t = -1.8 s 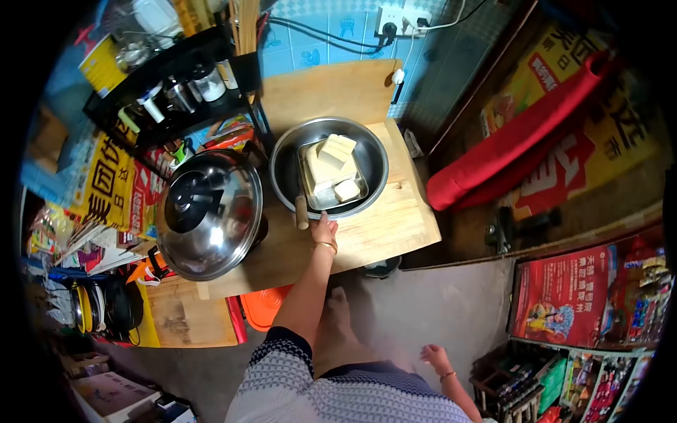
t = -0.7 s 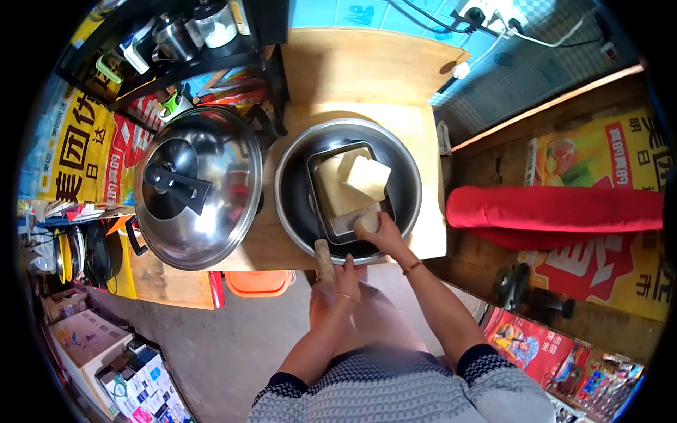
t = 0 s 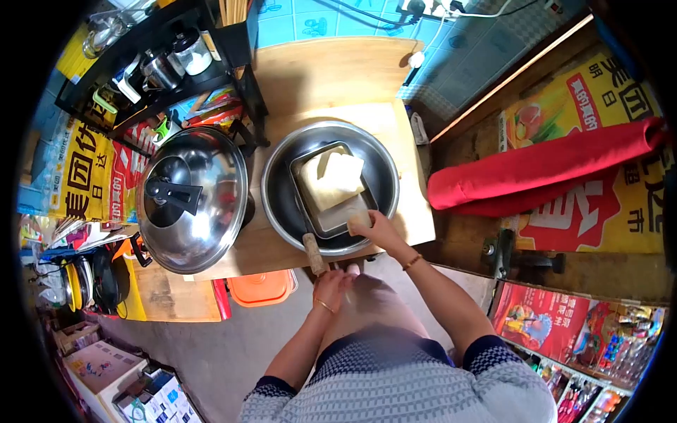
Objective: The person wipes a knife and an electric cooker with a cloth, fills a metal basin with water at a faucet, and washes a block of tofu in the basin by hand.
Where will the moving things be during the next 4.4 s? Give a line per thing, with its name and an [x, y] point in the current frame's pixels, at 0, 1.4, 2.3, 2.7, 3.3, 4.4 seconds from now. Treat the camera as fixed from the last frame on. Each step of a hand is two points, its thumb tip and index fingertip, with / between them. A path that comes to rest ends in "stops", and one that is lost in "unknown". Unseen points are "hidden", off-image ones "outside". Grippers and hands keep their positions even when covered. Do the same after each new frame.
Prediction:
long knife with wooden handle: [304, 224] [301, 214] [296, 188] [342, 157] [320, 153] [281, 208]
small piece of tofu: [359, 222] [350, 213] [354, 212] [401, 187] [434, 164] [386, 149]
rectangular metal tray with tofu blocks: [333, 188] [331, 186] [335, 184] [386, 159] [425, 141] [387, 131]
left hand: [339, 269]/[342, 269] [315, 224]/[308, 219] [310, 214]/[307, 213] [351, 180]/[350, 181] [326, 184]/[322, 182] [318, 237]/[310, 223]
right hand: [356, 225]/[363, 218] [370, 187]/[368, 180] [368, 183]/[363, 185] [416, 159]/[412, 159] [451, 147]/[446, 144] [366, 201]/[364, 206]

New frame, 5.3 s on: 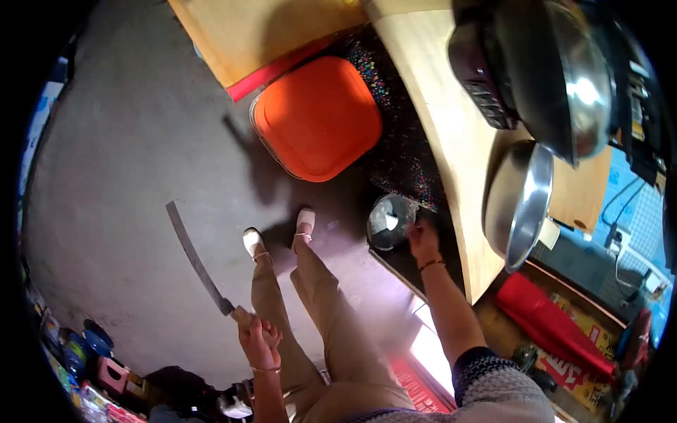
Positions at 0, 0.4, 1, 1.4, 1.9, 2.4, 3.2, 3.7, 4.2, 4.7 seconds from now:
long knife with wooden handle: [205, 275] [234, 283] [242, 275] [253, 267] [255, 265] [268, 259] outside outside outside hidden
light gray cloth: hidden hidden hidden hidden [440, 144] [365, 229] outside [478, 388] [479, 356] outside
black curtain with colorful dots: [394, 122] [364, 71] [377, 97] [377, 97] [377, 97] [377, 97] hidden hidden hidden hidden
left hand: [256, 318]/[257, 320] [279, 316]/[277, 316] [286, 311]/[280, 308] [292, 305]/[284, 301] [291, 304]/[283, 302] [302, 321]/[294, 320] outside outside outside outside
right hand: [425, 217]/[420, 217] [390, 108]/[392, 103] [430, 141]/[428, 139] [432, 129]/[430, 128] [424, 151]/[424, 150] [396, 237]/[396, 234] outside outside outside unknown

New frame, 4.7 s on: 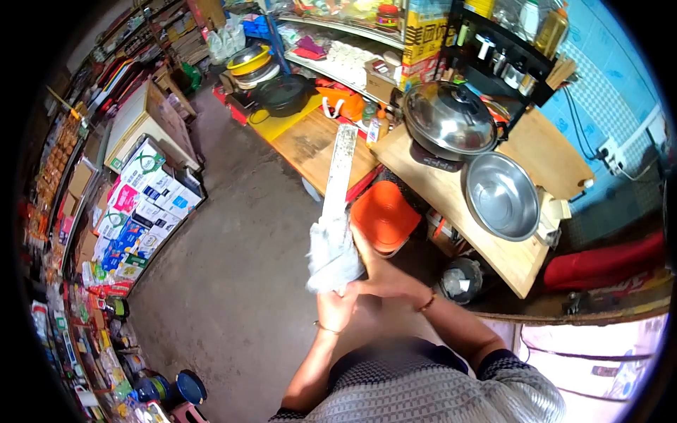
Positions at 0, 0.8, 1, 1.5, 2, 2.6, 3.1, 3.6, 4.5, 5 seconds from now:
long knife with wooden handle: [337, 196] [417, 294] [466, 280] hidden hidden hidden hidden hidden hidden hidden
light gray cloth: [332, 254] [520, 254] [531, 288] [530, 270] [528, 262] hidden hidden hidden hidden hidden
black electric cooker with red handles: [285, 96] [285, 96] [285, 96] [285, 96] [285, 96] [285, 96] [285, 96] [280, 94] [268, 89] [272, 94]
glass cooker lid with black handle: [285, 91] [285, 91] [285, 91] [285, 91] [285, 91] [285, 91] [285, 91] [280, 92] [267, 87] [271, 92]
left hand: [352, 290]/[347, 285] [370, 329]/[366, 320] [437, 298]/[435, 287] [506, 257]/[506, 252] [377, 270]/[375, 266] [264, 255]/[267, 256] [230, 120]/[231, 122] [248, 94]/[249, 97] [247, 94]/[247, 91] [248, 104]/[250, 103]
right hand: [348, 280]/[353, 225] [537, 243]/[532, 238] [547, 274]/[545, 275] [543, 257]/[543, 261] [483, 303]/[485, 307] [339, 167]/[337, 166] [310, 85]/[318, 87] [313, 82]/[320, 85] [285, 86]/[291, 79] [277, 96]/[281, 93]

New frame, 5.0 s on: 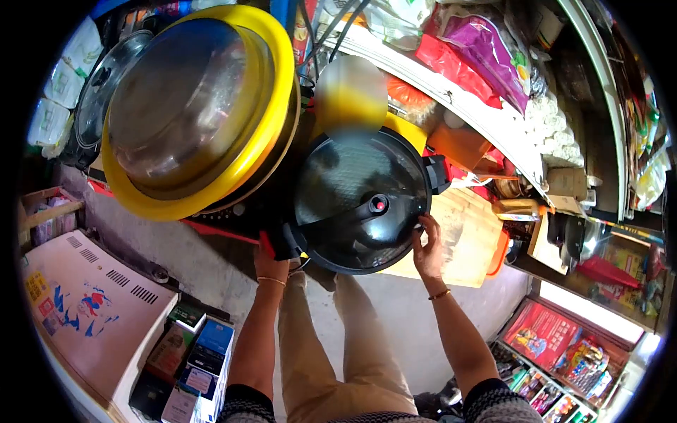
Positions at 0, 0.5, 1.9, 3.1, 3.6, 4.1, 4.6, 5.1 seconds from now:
light gray cloth: hidden hidden hidden [581, 303] [481, 264] [378, 262] [315, 175] [377, 133]
left hand: [286, 241]/[276, 229] [291, 239]/[289, 225] [488, 229]/[483, 228] [430, 343]/[431, 347] [373, 298]/[356, 291] [350, 266]/[346, 263] [352, 268]/[332, 260] [353, 262]/[336, 253]
right hand: [418, 232]/[423, 218] [425, 284]/[426, 276] [512, 311]/[510, 309] [590, 288]/[591, 282] [499, 266]/[496, 260] [400, 271]/[390, 258] [322, 191]/[313, 182] [392, 152]/[377, 132]

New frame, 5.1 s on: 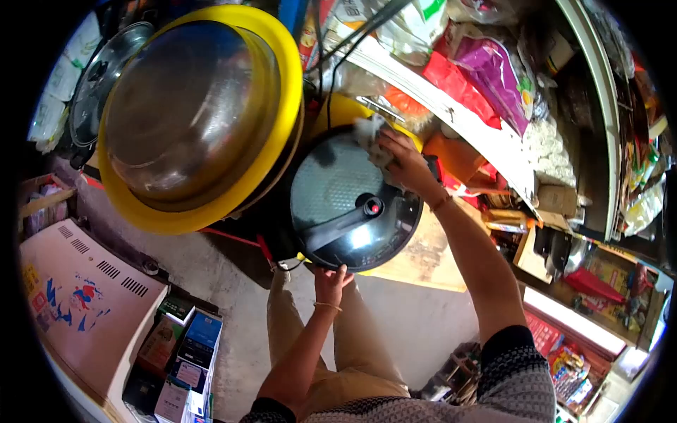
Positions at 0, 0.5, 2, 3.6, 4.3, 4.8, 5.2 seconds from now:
light gray cloth: [376, 143] [395, 217] [318, 185] hidden [306, 235] [325, 307] [260, 230]
left hand: [344, 267]/[329, 257] [291, 273]/[280, 257] [269, 240]/[272, 234] unknown
right hand: [390, 166]/[377, 146] [383, 242]/[391, 222] [342, 196]/[325, 175] unknown

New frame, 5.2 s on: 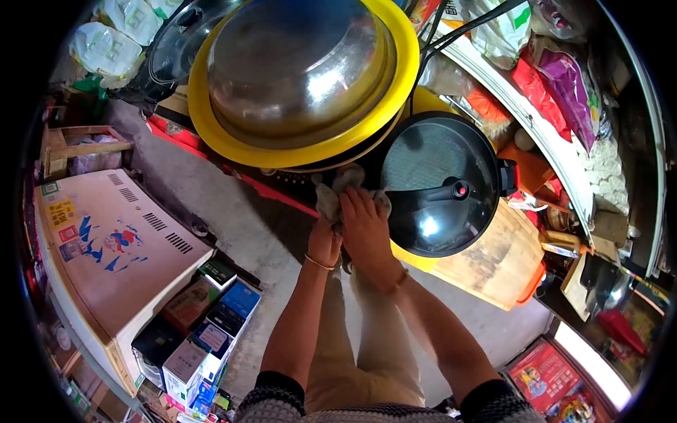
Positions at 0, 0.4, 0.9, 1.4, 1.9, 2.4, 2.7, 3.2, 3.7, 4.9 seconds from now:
light gray cloth: [347, 194] [344, 202] [508, 193] [508, 182] [500, 174] [433, 253] [497, 167] [520, 200] [459, 313] [500, 211]
glass cooker lid with black handle: [437, 185] [434, 185] [439, 186] [446, 187] [444, 191] [445, 190] [442, 183] [477, 187] [478, 196] [474, 193]
left hand: [329, 206]/[342, 201] [319, 208]/[339, 204] [351, 208]/[348, 200] [353, 208]/[346, 196] [350, 206]/[342, 197] [354, 208]/[346, 199] [357, 205]/[352, 197] [413, 224]/[407, 191] [449, 204]/[457, 188] [431, 216]/[436, 192]
right hand: [348, 226]/[346, 199] [342, 227]/[346, 206] [515, 210]/[519, 199] [514, 184]/[519, 174] [507, 196]/[514, 180] [439, 256]/[435, 246] [480, 177]/[491, 171] [516, 216]/[517, 207] [467, 313]/[465, 308] [505, 209]/[506, 206]

